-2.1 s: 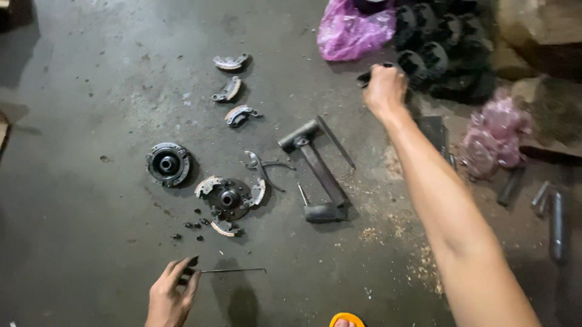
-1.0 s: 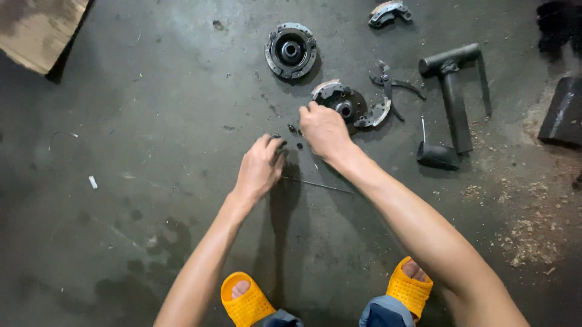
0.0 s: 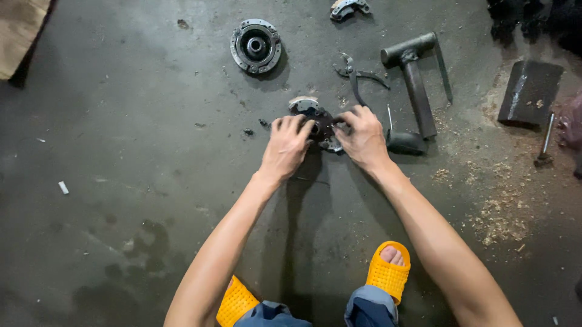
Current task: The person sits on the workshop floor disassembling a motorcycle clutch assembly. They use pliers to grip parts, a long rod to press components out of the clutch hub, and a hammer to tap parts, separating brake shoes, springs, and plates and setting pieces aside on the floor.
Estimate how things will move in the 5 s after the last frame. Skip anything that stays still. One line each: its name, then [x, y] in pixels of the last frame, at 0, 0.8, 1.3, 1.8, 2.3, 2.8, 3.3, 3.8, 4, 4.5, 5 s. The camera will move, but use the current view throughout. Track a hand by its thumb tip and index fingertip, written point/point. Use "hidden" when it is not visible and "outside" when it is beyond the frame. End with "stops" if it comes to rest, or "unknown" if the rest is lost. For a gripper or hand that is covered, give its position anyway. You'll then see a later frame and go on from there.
clutch hub plate with three hinged shoes: [316, 128] [312, 131] [319, 133] [310, 127] [310, 127] [310, 128] [309, 127] [317, 140] [316, 139] [319, 148] [331, 181]
thin hooked metal rod: [302, 179] [302, 181] [270, 147] [235, 110] stops
left hand: [308, 139]/[312, 120] [278, 182]/[281, 179] [225, 147]/[225, 135] [266, 148]/[271, 137] [274, 145]/[272, 139] [304, 126]/[303, 119] [302, 122]/[304, 121] [318, 150]/[301, 112] [319, 150]/[299, 118] [318, 147]/[295, 120] [296, 168]/[318, 136]
right hand: [337, 129]/[339, 121] [331, 130]/[332, 123] [332, 130]/[333, 126] [287, 128]/[285, 124] [319, 136]/[324, 127] [304, 150]/[313, 149] [342, 148]/[339, 141] [349, 146]/[355, 129] [347, 140]/[348, 123] [332, 132]/[328, 124] [359, 169]/[364, 165]

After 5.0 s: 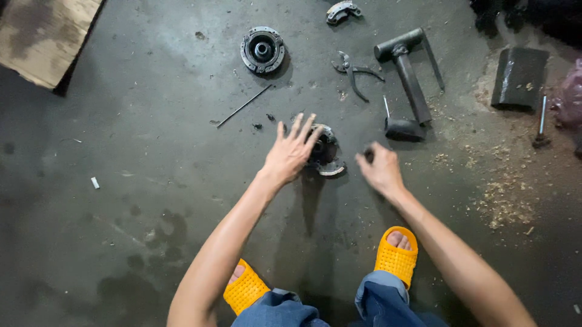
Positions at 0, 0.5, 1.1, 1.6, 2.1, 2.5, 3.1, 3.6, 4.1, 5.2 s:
clutch hub plate with three hinged shoes: [322, 148] [317, 139] [316, 140] [306, 164] [272, 174] [265, 178] [279, 165] [281, 172] [292, 162] [270, 156]
left hand: [298, 158]/[317, 126] [313, 170]/[305, 122] [314, 170]/[305, 126] [315, 188]/[293, 132] [307, 199]/[277, 124] [306, 205]/[268, 131] [308, 197]/[272, 117] [307, 203]/[281, 128] [312, 199]/[261, 125] [273, 178]/[283, 144]
right hand: [358, 158]/[363, 154] [347, 145]/[348, 132] [334, 136]/[333, 129] [330, 155]/[310, 138] [295, 203]/[294, 122] [296, 208]/[290, 119] [299, 200]/[290, 118] [295, 208]/[292, 124] [307, 172]/[290, 131] [307, 122]/[304, 116]

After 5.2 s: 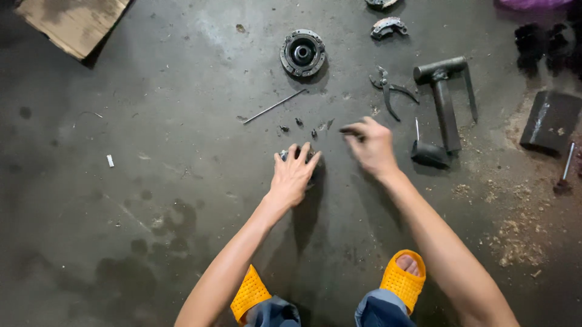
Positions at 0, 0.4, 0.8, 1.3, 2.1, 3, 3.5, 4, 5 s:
clutch hub plate with three hinged shoes: [301, 165] [314, 153] [312, 145] stops
metal pliers: [387, 87] [387, 87] [387, 87] [378, 91] [333, 177] [324, 179] [322, 180] [322, 179] [349, 169]
small dark spring: [314, 134] [341, 123] [342, 156] [295, 155] [304, 161] [310, 169] [307, 169] [308, 170] [298, 148]
left hand: [298, 187]/[315, 155] [317, 171]/[325, 141] [339, 163]/[346, 148] [287, 154]/[292, 149] [308, 166]/[304, 155] [314, 179]/[317, 169] [315, 178]/[315, 170] [316, 179]/[318, 170] [294, 154]/[294, 150]
right hand: [346, 138]/[344, 132] [340, 127]/[344, 121] [341, 159]/[344, 159] [380, 101]/[391, 85] [333, 180]/[332, 198] [327, 190]/[330, 193] [321, 186]/[331, 198] [321, 186]/[329, 196] [345, 172]/[350, 189]

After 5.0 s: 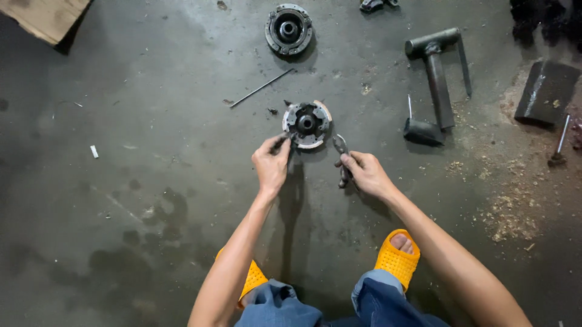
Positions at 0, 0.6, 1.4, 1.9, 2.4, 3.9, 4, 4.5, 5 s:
clutch hub plate with three hinged shoes: [306, 124] [310, 117] [310, 123] [310, 123] [310, 123] [306, 134] [311, 135] [314, 122] [314, 122]
metal pliers: [344, 154] [348, 148] [353, 129] [334, 147] [317, 163] [329, 118] [338, 138] [354, 151] [352, 149]
small dark spring: [290, 136] [311, 133] hidden hidden hidden hidden hidden hidden hidden
small dark spring: [272, 111] [272, 111] [272, 111] [278, 120] [299, 153] [286, 156] [282, 145] [316, 137] [317, 137]
left hand: [286, 143]/[285, 138] [319, 129]/[317, 129] [300, 129]/[303, 118] [273, 123]/[276, 115] [308, 164]/[308, 155] [289, 158]/[289, 158] [286, 145]/[286, 145] [321, 136]/[320, 132] [324, 133]/[322, 133]
right hand: [339, 158]/[345, 175] [340, 152]/[344, 171] [347, 134]/[347, 136] [333, 152]/[330, 168] [318, 170]/[336, 183] [327, 127]/[334, 134] [336, 147]/[342, 154] [349, 155]/[344, 166] [348, 155]/[343, 167]

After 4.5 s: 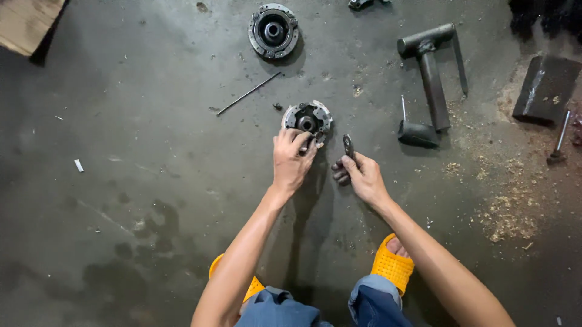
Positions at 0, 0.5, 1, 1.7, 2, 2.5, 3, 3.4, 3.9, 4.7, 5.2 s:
metal pliers: [349, 152] [347, 150] [330, 139] [326, 150] [318, 167] [321, 166] [321, 165] [318, 170] [333, 105] [350, 148] [335, 136]
small dark spring: [277, 106] [277, 106] [277, 106] [276, 120] [301, 152] [301, 154] [302, 152] [300, 159] [288, 168] [307, 131] hidden
left hand: [314, 139]/[312, 135] [317, 136]/[315, 135] [320, 140]/[318, 138] [280, 125]/[276, 115] [304, 159]/[301, 148] [309, 163]/[308, 153] [309, 162]/[310, 154] [305, 167]/[308, 159] [285, 170]/[283, 169] [310, 129]/[309, 128] [314, 135]/[311, 131]
right hand: [345, 156]/[340, 167] [344, 156]/[339, 169] [334, 150]/[340, 154] [331, 154]/[332, 171] [321, 173]/[337, 185] [316, 172]/[325, 187] [316, 175]/[329, 185] [315, 180]/[330, 191] [328, 115]/[332, 117] [350, 155]/[341, 165] [337, 145]/[331, 152]

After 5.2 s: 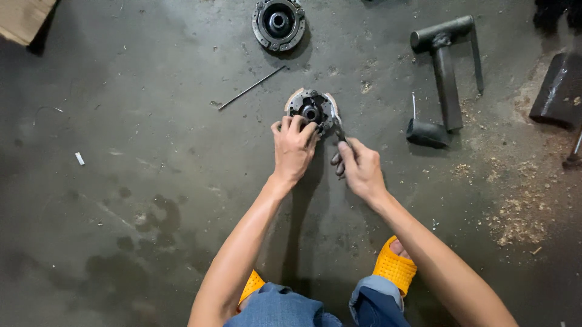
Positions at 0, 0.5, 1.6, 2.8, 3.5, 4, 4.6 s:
clutch hub plate with three hinged shoes: [310, 113] [313, 119] [320, 134] [328, 147] [328, 149] [327, 157] [335, 143]
metal pliers: [341, 134] [373, 97] [373, 103] stops
thin hooked metal rod: [252, 87] [258, 89] [359, 142] [330, 160] [323, 156] [351, 147] [388, 136]
left hand: [319, 133]/[316, 128] [255, 105]/[248, 80] [320, 156]/[312, 109] [317, 154]/[306, 135] [315, 153]/[306, 140] [316, 145]/[309, 142] [324, 171]/[330, 119]
right hand: [343, 144]/[336, 151] [371, 120]/[384, 99] [373, 151]/[374, 147] [339, 172]/[335, 165] [332, 165]/[330, 168] [318, 141]/[325, 142] [403, 142]/[406, 142]

